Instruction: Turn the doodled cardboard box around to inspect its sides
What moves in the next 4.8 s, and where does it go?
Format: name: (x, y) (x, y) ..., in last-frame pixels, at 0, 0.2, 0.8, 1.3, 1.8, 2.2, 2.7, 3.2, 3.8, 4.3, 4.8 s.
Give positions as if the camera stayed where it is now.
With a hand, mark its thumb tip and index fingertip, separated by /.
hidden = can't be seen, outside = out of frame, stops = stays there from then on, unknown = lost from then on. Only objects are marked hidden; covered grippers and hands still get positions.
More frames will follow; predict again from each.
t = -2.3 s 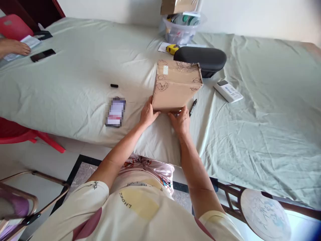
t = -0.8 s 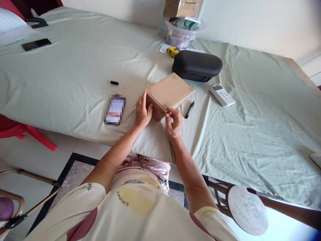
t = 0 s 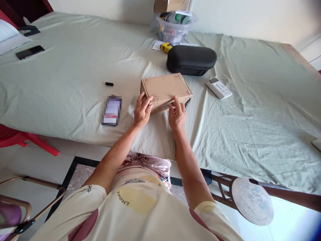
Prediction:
doodled cardboard box: (166, 92) (165, 92) (161, 91) (159, 91) (161, 91) (165, 92) (167, 92) (165, 92) stops
left hand: (151, 105)/(152, 97) (149, 104)/(150, 97) (144, 101)/(145, 94) (138, 99)/(139, 92) (139, 100)/(136, 92) (144, 102)/(139, 91) (152, 107)/(140, 91) (156, 106)/(138, 92) (138, 102)/(137, 93) (138, 98)/(138, 99) (137, 106)/(139, 104)
right hand: (171, 106)/(173, 95) (179, 104)/(185, 93) (173, 108)/(182, 96) (171, 109)/(170, 107) (177, 105)/(177, 108) (186, 102)/(184, 107) (175, 104)/(184, 103) (167, 105)/(182, 100) (185, 107)/(184, 103) (179, 104)/(180, 105) (174, 108)/(175, 110)

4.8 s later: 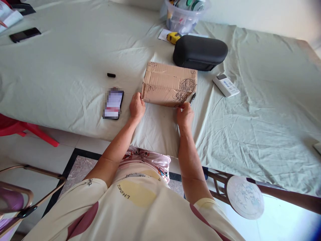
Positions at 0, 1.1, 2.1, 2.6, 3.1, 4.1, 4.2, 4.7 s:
doodled cardboard box: (169, 84) (167, 83) (170, 81) (165, 74) (181, 76) (193, 78) stops
left hand: (140, 101)/(142, 98) (159, 102)/(138, 86) (142, 94)/(140, 87) (141, 90)/(143, 79) (165, 79)/(170, 74) (178, 87)/(183, 82) (177, 88)/(183, 83) (172, 90)/(181, 76)
right hand: (178, 104)/(179, 106) (165, 103)/(183, 97) (179, 101)/(182, 101) (168, 103)/(167, 111) unknown

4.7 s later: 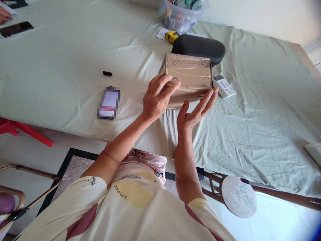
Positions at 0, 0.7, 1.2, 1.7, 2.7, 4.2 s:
doodled cardboard box: (188, 79) (181, 78) (172, 73) (172, 74) (172, 74) (169, 73)
left hand: (168, 90)/(177, 76) (164, 83)/(170, 73) (157, 81)/(162, 68) (157, 94)/(154, 76) (149, 99)/(146, 84) (140, 101)/(142, 90)
right hand: (187, 103)/(209, 87) (182, 104)/(198, 89) (167, 107)/(172, 98) (166, 107)/(170, 101) (165, 107)/(171, 103) (174, 103)/(185, 95)

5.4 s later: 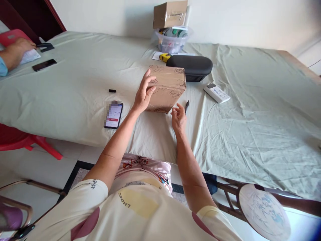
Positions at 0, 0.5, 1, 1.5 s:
left hand: (156, 84)/(157, 77) (153, 86)/(156, 82) (151, 85)/(156, 82) (150, 89)/(152, 75)
right hand: (173, 108)/(175, 103) (167, 114)/(168, 108) stops

